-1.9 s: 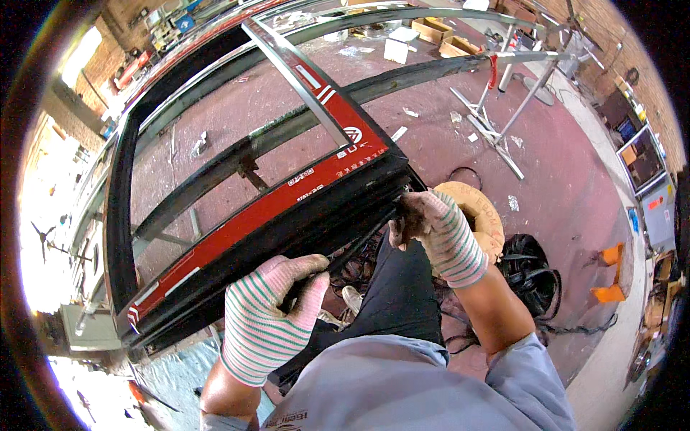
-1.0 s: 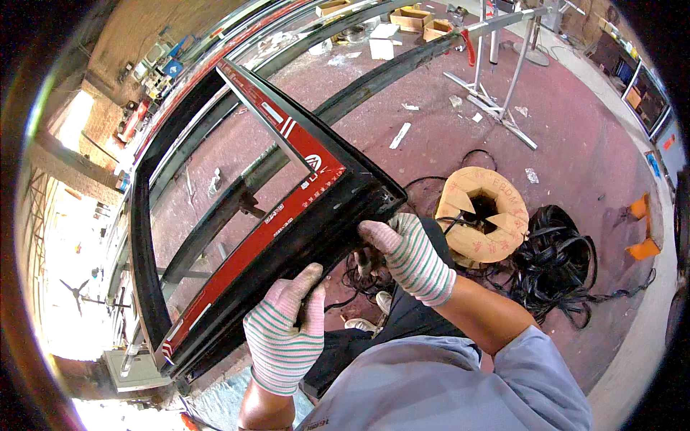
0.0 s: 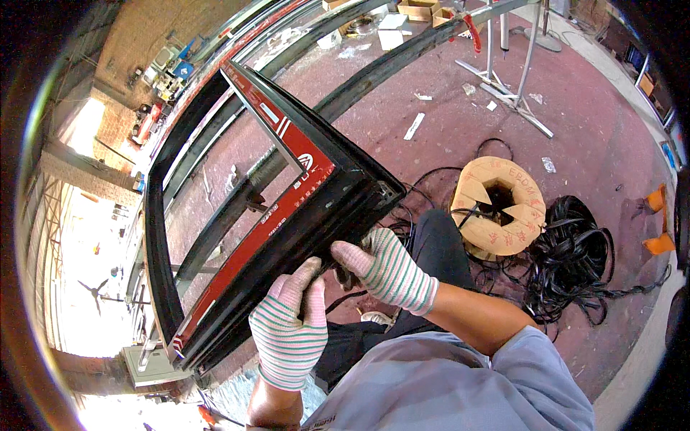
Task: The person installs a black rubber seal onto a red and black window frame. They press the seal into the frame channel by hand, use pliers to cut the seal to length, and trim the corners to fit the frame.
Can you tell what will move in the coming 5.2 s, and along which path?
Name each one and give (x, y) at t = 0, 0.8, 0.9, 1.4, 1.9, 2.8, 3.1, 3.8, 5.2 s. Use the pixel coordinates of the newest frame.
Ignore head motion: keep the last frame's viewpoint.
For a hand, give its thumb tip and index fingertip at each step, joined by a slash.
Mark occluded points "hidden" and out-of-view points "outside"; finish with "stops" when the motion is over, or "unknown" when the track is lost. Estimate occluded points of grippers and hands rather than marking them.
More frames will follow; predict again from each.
black rubber seal strip: (327, 265) (239, 346) (250, 342) (281, 309) (279, 315) (281, 301) (280, 303) (269, 311) (261, 324)
left hand: (316, 284)/(315, 265) (206, 385)/(197, 379) (212, 384)/(206, 380) (224, 372)/(222, 365) (223, 367)/(230, 361) (213, 371)/(214, 353) (215, 372)/(212, 356) (218, 376)/(218, 357) (217, 376)/(227, 369)
right hand: (332, 246)/(345, 273) (394, 199)/(387, 201) (406, 182)/(393, 179) (429, 119)/(412, 124) (396, 178)/(397, 149) (345, 200)/(340, 220) (334, 206)/(330, 227) (350, 187)/(342, 207) (301, 257)/(302, 270)

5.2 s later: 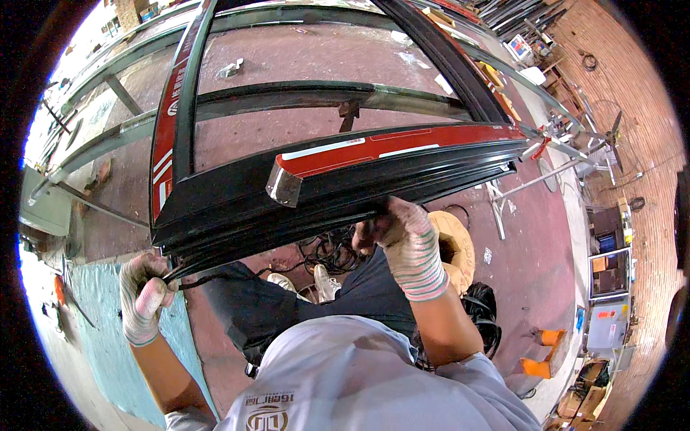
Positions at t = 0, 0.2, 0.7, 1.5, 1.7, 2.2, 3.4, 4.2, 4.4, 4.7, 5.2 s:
black rubber seal strip: (286, 239) (281, 240) (255, 248) (227, 257) (225, 254) (224, 254) (203, 254) (331, 220) (321, 220) (324, 215) (310, 232)
left hand: (155, 282)/(162, 273) (154, 283)/(161, 267) (161, 281)/(166, 277) (165, 270)/(170, 282) (171, 267)/(177, 283) (176, 266)/(178, 282) (181, 255)/(194, 260) (139, 257)/(165, 262) (164, 282)/(166, 271) (165, 276)/(164, 271) (148, 281)/(153, 281)
right hand: (397, 198)/(367, 207) (383, 199)/(353, 208) (361, 206)/(333, 217) (332, 211)/(309, 223) (313, 208)/(291, 222) (295, 219)/(275, 228) (217, 248)/(209, 248) (469, 191)/(450, 195) (500, 187)/(488, 184) (547, 154)/(546, 153) (537, 129)/(536, 130)

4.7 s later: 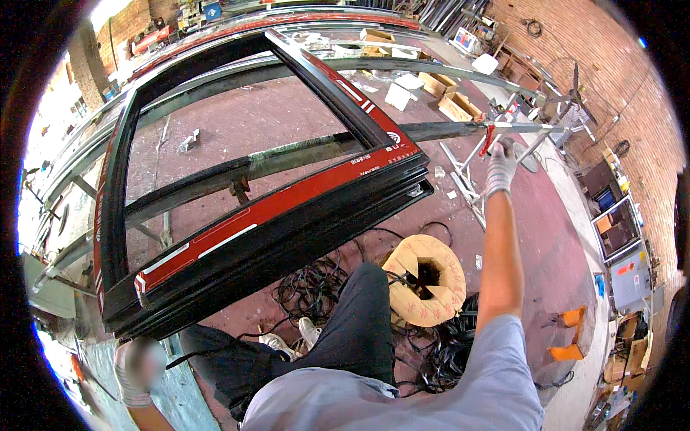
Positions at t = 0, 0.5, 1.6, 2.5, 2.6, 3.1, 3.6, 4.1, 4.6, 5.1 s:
black rubber seal strip: (270, 280) (261, 298) (169, 347) (150, 370) (144, 369) (156, 363) stops
red-handled cutting pliers: (488, 138) (480, 128) (341, 29) (126, 298) (126, 295) (124, 295) (140, 309) (140, 321) (141, 327) (138, 331)
left hand: (145, 352)/(144, 348) (134, 357)/(139, 357) (155, 348)/(167, 350) (153, 381)/(157, 376) (148, 383)/(151, 372) (154, 372)/(161, 372) (157, 376)/(163, 371) (157, 379)/(160, 367) (158, 376)/(161, 370) (156, 373)/(161, 367)
right hand: (497, 144)/(496, 143) (480, 119)/(480, 122) (369, 51)/(357, 46) (108, 271)/(104, 283) (112, 274)/(108, 282) (113, 274)/(111, 280) (123, 272)/(128, 290) (126, 282)/(129, 304) (127, 295)/(130, 311) (130, 314)/(131, 317)

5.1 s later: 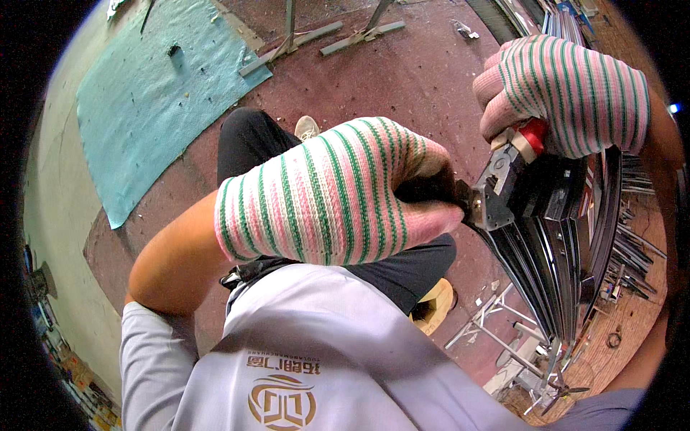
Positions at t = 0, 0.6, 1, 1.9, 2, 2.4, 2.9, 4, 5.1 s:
black rubber seal strip: (464, 210) (466, 200) (467, 222) (386, 186) (387, 182) (374, 181) (353, 174) (419, 200) (390, 187)
red-handled cutting pliers: (505, 172) (510, 171) (547, 112) (605, 338) (582, 352) (547, 329) (546, 320) hidden hidden
left hand: (453, 225)/(444, 213) (442, 210)/(431, 202) (442, 231)/(429, 226) (445, 175)/(412, 185) (450, 172)/(411, 176) (432, 140)/(396, 144) (417, 135)/(390, 120) (447, 211)/(437, 200) (400, 197)/(411, 168)
right hand: (520, 153)/(494, 131) (551, 139)/(531, 119) (557, 78)/(556, 59) (621, 338)/(614, 339) (601, 353)/(598, 355) (557, 331)/(554, 337) (549, 336)/(549, 343) (477, 214)/(433, 226) (471, 247)/(441, 217)

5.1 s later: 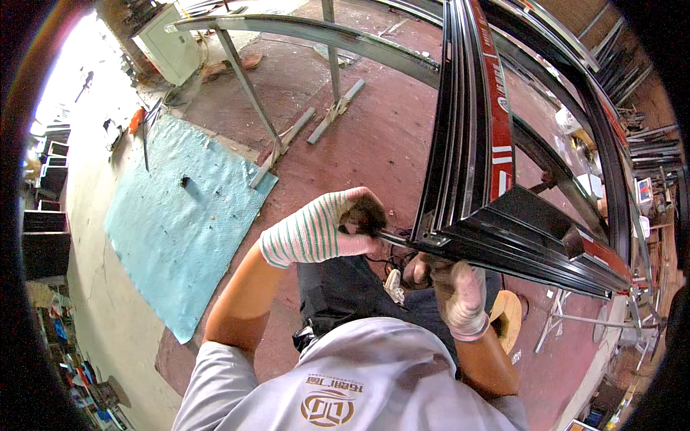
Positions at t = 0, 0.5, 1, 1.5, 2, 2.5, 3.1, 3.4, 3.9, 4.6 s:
red and black window frame: (539, 221) (539, 221) (539, 221) (539, 221) (539, 221) (539, 221) (539, 221) (530, 223) (554, 201) (530, 184)
black rubber seal strip: (397, 238) (402, 203) (411, 186) (411, 186) (414, 195) (428, 179) (412, 179) (399, 172) (523, 320) (523, 320)
left hand: (379, 250)/(382, 224) (389, 201)/(409, 178) (428, 214)/(412, 156) (431, 209)/(427, 199) (428, 227)/(429, 229) (431, 193)/(437, 200) (428, 186)/(432, 193) (409, 162)/(408, 173) (551, 214)/(574, 166) (543, 205)/(540, 139)
right hand: (449, 262)/(419, 249) (411, 199)/(383, 188) (437, 189)/(414, 182) (419, 209)/(427, 201) (458, 188)/(420, 160) (448, 216)/(461, 190) (437, 268)/(438, 239) (561, 277)/(541, 221) (605, 316)/(599, 288) (599, 316)/(595, 298)

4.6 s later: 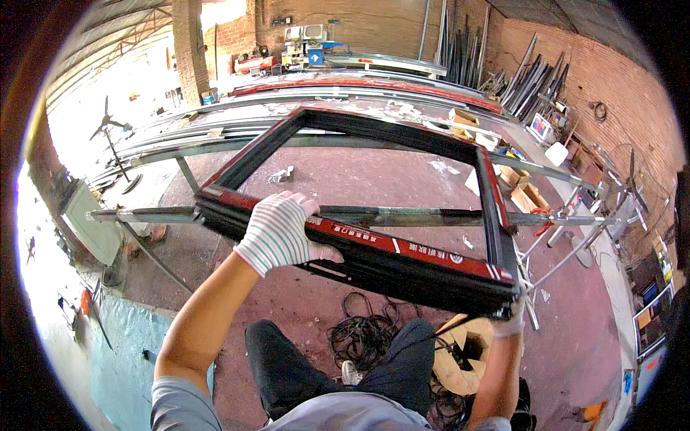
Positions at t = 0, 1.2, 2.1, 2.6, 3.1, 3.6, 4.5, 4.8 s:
red and black window frame: (361, 239) (355, 221) stops
black rubber seal strip: (431, 334) (444, 264) (361, 303) (247, 195) (281, 192) (265, 235) (338, 271) (350, 273)
left hand: (336, 258)/(310, 215) (375, 336)/(371, 312) (260, 335)/(259, 328) (224, 280)/(230, 253) (222, 206)/(230, 191) (209, 227)/(210, 209) (185, 252)/(184, 245) (177, 260)/(176, 249)
right hand: (516, 275)/(497, 268) (462, 253)/(446, 257) (461, 268)/(448, 267) (336, 362)/(341, 358) (329, 326)/(327, 321) (350, 352)/(350, 336) (451, 290)/(439, 285) (511, 254)/(496, 255)

